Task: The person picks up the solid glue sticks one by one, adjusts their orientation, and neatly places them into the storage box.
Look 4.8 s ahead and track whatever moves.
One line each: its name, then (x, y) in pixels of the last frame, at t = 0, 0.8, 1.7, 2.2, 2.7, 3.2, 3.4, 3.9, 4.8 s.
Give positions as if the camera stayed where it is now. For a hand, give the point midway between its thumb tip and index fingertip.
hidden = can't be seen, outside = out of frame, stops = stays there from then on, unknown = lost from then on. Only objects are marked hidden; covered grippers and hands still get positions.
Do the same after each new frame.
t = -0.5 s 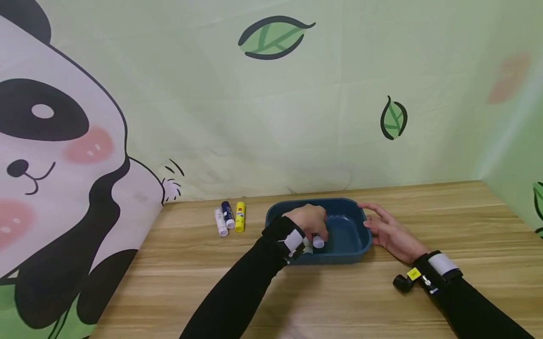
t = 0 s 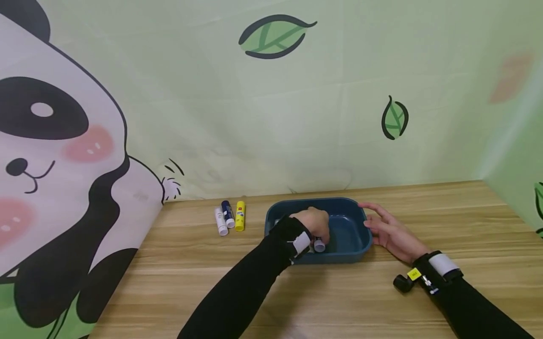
left hand: (314, 234) (313, 233) (316, 231) (320, 212) (292, 191) (252, 184) (240, 185) (224, 188) (221, 195)

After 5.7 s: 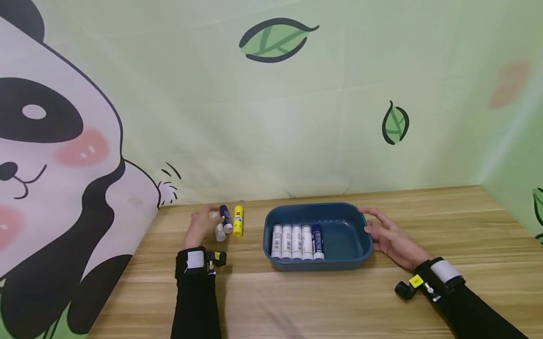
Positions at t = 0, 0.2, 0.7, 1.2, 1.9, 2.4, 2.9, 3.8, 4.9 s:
white glue stick: (219, 229) (219, 228) (217, 228) (213, 230) (216, 220) (226, 222) (233, 225) (248, 220) (284, 226)
left hand: (222, 209) (222, 212) (221, 216) (218, 221) (221, 209) (231, 209) (239, 214) (254, 208) (286, 215)

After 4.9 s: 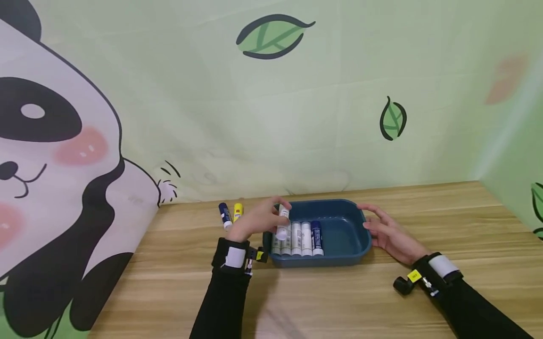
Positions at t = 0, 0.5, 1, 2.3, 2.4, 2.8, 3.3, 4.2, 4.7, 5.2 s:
white glue stick: (283, 222) (296, 222) (309, 219) (328, 239) (330, 241) (331, 244) (329, 250) (328, 250) (329, 250) (326, 239)
left hand: (285, 212) (299, 214) (309, 216) (326, 228) (326, 229) (326, 234) (324, 237) (323, 237) (324, 236) (331, 229)

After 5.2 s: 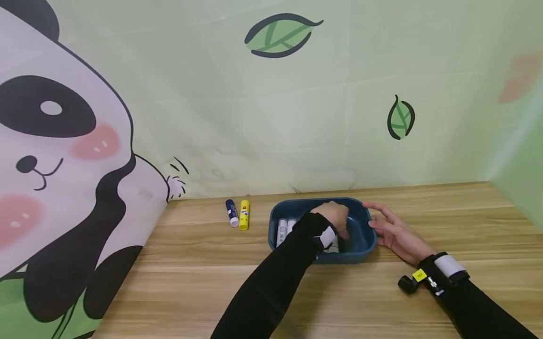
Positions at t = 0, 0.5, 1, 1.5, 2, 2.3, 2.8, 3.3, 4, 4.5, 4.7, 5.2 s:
left hand: (336, 227) (340, 206) (321, 196) (299, 193) (262, 182) (243, 183) (233, 190) (231, 198) (235, 203) (232, 208) stops

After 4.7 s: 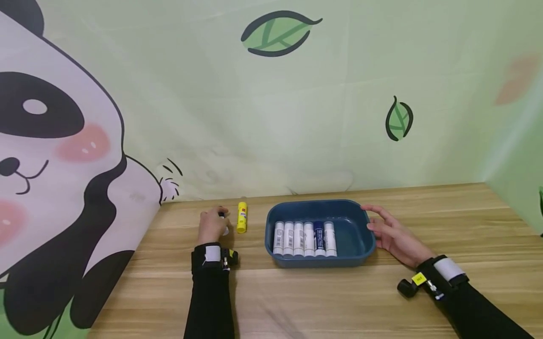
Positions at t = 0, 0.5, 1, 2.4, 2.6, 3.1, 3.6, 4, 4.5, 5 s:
dark blue glue stick with white base: (223, 221) (222, 221) (225, 216) (273, 213) (277, 213) (291, 217) (301, 220) (305, 218) (323, 222) (333, 228)
left hand: (227, 212) (227, 211) (230, 204) (276, 203) (279, 203) (291, 207) (302, 209) (307, 208) (323, 212) (334, 215)

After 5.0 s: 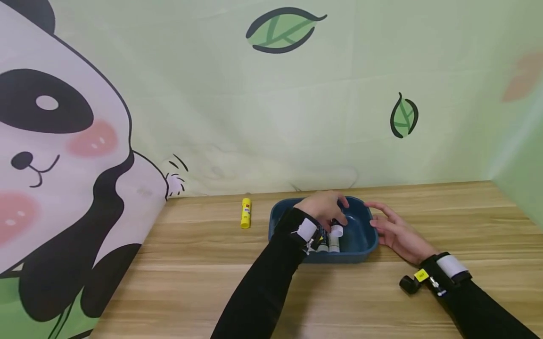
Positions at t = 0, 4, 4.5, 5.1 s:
dark blue glue stick with white base: (336, 224) (345, 242) (343, 237) (343, 237)
left hand: (338, 212) (345, 218) (340, 197) (303, 183)

